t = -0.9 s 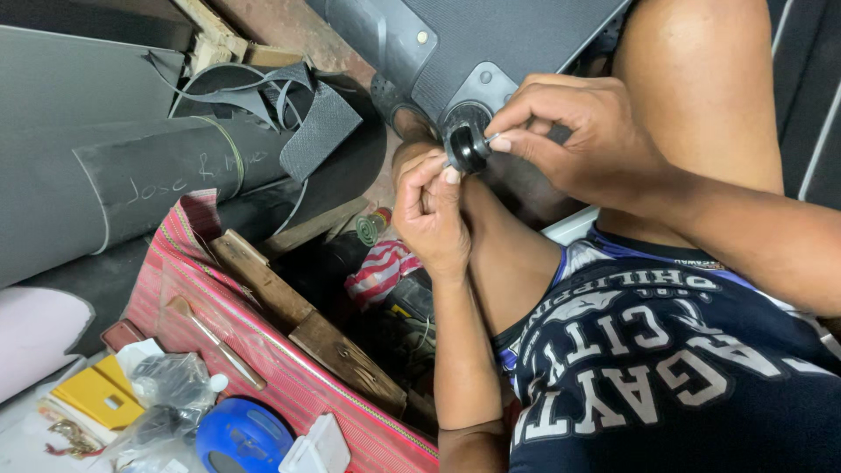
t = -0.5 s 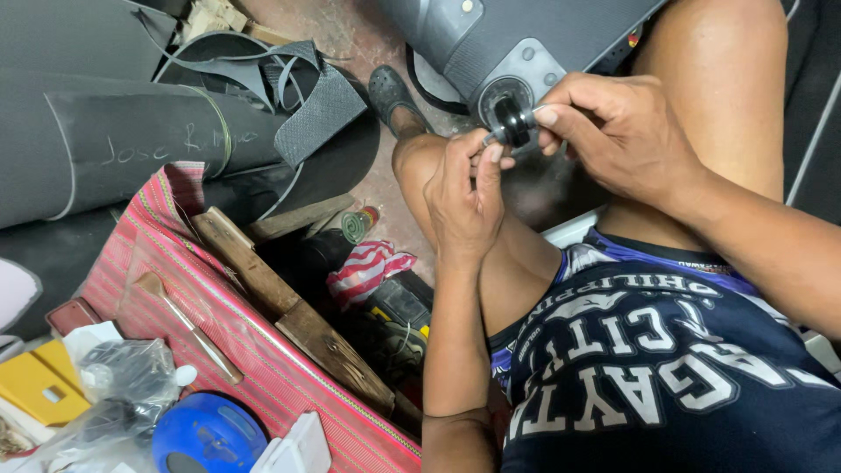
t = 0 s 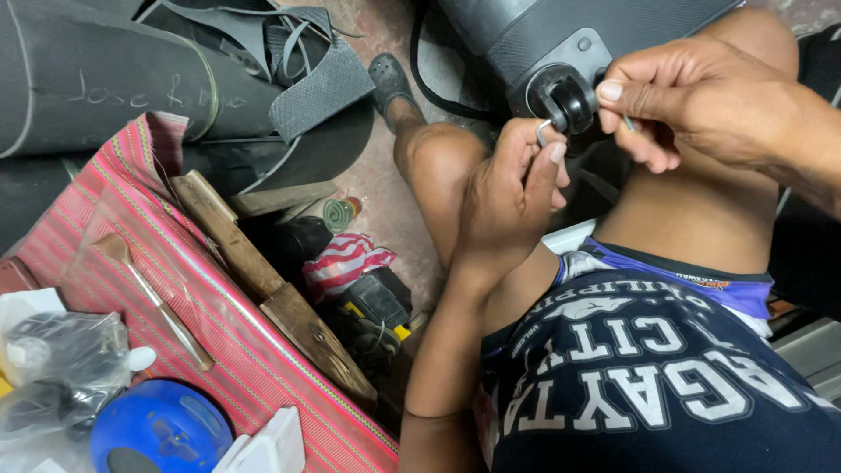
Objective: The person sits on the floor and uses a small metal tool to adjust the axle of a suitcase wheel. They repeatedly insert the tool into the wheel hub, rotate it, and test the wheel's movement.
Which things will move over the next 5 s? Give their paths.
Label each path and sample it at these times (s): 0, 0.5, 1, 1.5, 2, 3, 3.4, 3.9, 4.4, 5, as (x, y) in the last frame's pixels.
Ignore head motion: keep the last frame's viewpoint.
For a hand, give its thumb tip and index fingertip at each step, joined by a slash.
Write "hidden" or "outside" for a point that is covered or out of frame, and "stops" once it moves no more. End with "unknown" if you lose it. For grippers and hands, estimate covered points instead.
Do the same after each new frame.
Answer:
black suitcase caster wheel: (569, 104) (566, 105) (574, 99) (582, 109) (553, 105) (653, 79) stops
small metal hex key: (541, 130) (540, 130) (543, 129) (550, 138) (534, 136) hidden hidden hidden (587, 150) hidden
small metal hex key: (627, 121) (635, 118) (644, 114) (634, 113) (623, 111) hidden hidden outside outside outside
left hand: (555, 146)/(554, 143) (550, 141)/(553, 143) (561, 148)/(548, 136) (567, 151)/(550, 137) (554, 146)/(556, 145) (494, 142)/(510, 118) (430, 132)/(449, 133) (726, 143)/(704, 117) (632, 115)/(602, 80) (721, 199)/(689, 206)
right hand: (605, 90)/(610, 138) (614, 93)/(623, 117) (633, 79)/(636, 120) (641, 91)/(654, 131) (605, 79)/(615, 125) (658, 168)/(637, 173) (832, 79)/(819, 78) outside outside outside

